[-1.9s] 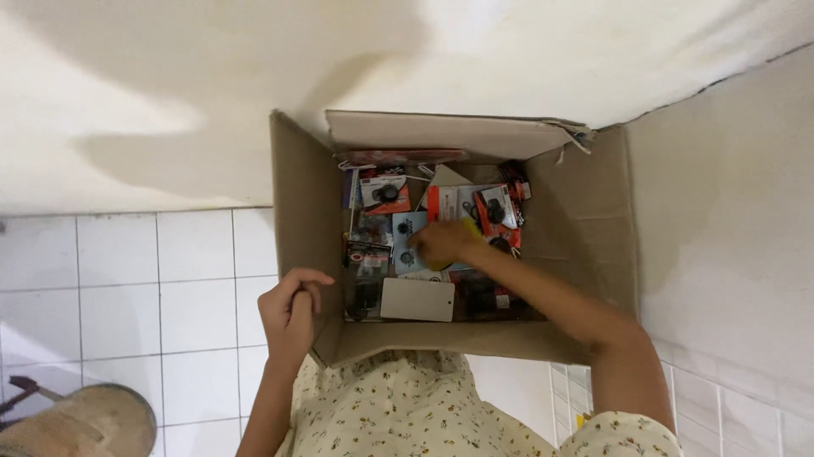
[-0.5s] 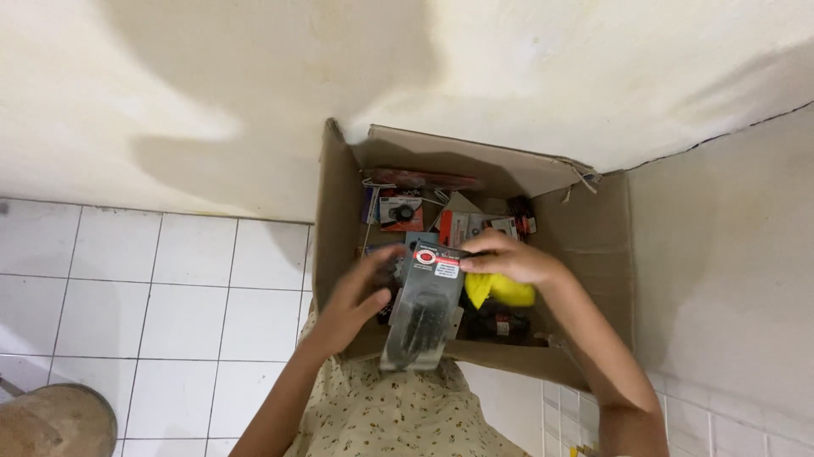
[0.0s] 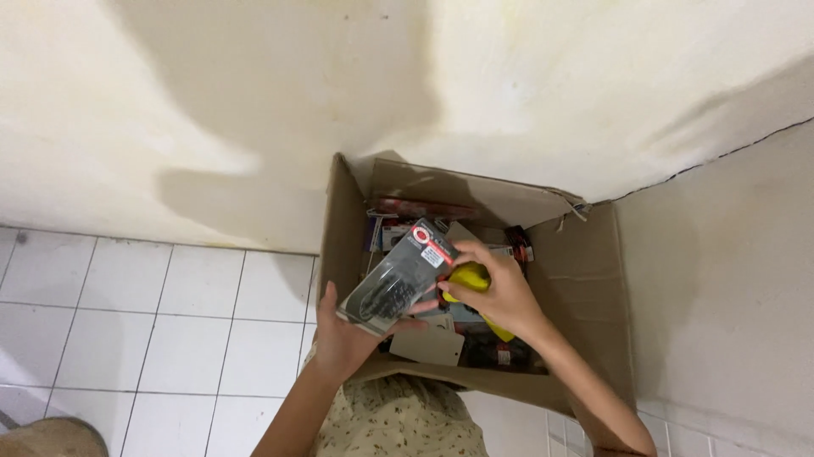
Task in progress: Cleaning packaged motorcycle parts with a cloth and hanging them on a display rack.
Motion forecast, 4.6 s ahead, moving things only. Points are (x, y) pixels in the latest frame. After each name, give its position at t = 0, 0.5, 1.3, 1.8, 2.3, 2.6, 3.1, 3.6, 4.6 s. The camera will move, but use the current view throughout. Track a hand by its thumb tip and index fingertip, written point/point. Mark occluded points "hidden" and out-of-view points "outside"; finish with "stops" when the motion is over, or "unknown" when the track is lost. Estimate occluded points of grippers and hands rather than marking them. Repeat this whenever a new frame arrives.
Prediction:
grey blister pack with black spring: (397, 278) (416, 285) (416, 286) (410, 277) (403, 265) (402, 265) (427, 286) (426, 285) (406, 246)
yellow and black cloth: (472, 286) (453, 262) (444, 248) (451, 257) (498, 268) (463, 241) (482, 249) (482, 253) (409, 302)
left hand: (336, 277)/(407, 265) (388, 333)/(396, 256) (385, 260)/(396, 240) (381, 244)/(412, 246) (366, 249)/(382, 222) (362, 250)/(369, 213) (404, 263)/(407, 234) (397, 260)/(405, 236) (357, 251)/(382, 219)
right hand: (447, 290)/(453, 251) (425, 283)/(429, 261) (423, 263)/(412, 236) (406, 254)/(403, 241) (431, 250)/(425, 237) (452, 237)/(448, 228) (435, 246)/(425, 235) (439, 257)/(430, 246) (392, 319)/(388, 303)

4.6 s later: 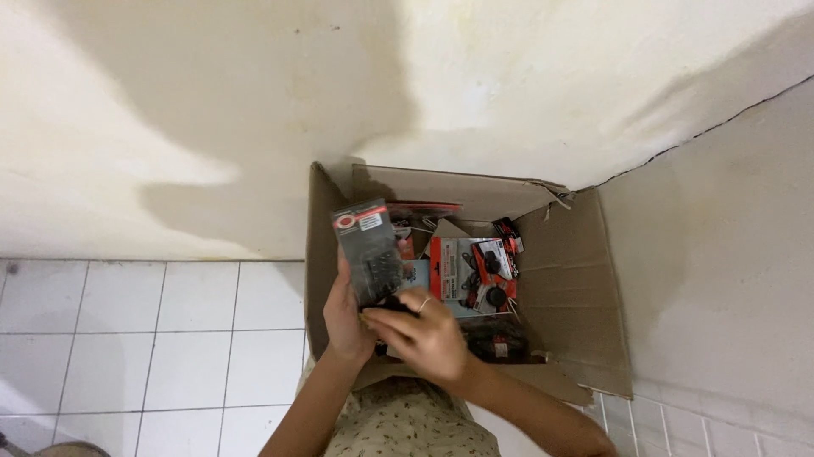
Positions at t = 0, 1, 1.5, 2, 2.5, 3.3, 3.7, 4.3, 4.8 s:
grey blister pack with black spring: (374, 258) (390, 278) (356, 275) (355, 272) (381, 274) (370, 289) (377, 268) (374, 288) (396, 313)
yellow and black cloth: (394, 308) (414, 272) (421, 332) (421, 318) (436, 328) (405, 308) (397, 299) (392, 271) (418, 282)
left hand: (339, 261)/(364, 227) (368, 271)/(410, 268) (303, 276)/(365, 233) (302, 274)/(369, 233) (331, 269)/(352, 236) (324, 272)/(377, 238) (352, 276)/(389, 262) (341, 276)/(362, 263) (370, 279)/(393, 272)
right hand: (379, 326)/(373, 311) (400, 288)/(398, 272) (410, 315)/(423, 304) (414, 302)/(434, 290) (422, 317)/(435, 303) (387, 297)/(397, 296) (369, 283)/(377, 277) (378, 254)/(387, 248) (408, 271)/(404, 247)

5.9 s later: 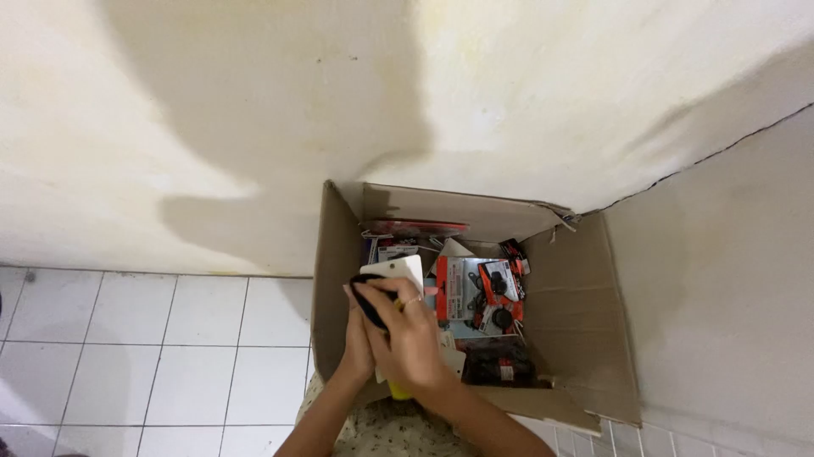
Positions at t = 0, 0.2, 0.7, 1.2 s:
grey blister pack with black spring: (396, 298) (384, 323) (367, 299) (369, 307)
yellow and black cloth: (379, 308) (411, 294) (367, 336) (396, 301)
left hand: (351, 295)/(387, 284) (347, 285)/(390, 274) (319, 280)/(384, 257) (326, 280)/(374, 263)
right hand: (384, 308)/(375, 284) (400, 296)/(398, 270) (364, 344)/(358, 318) (381, 300)/(383, 282)

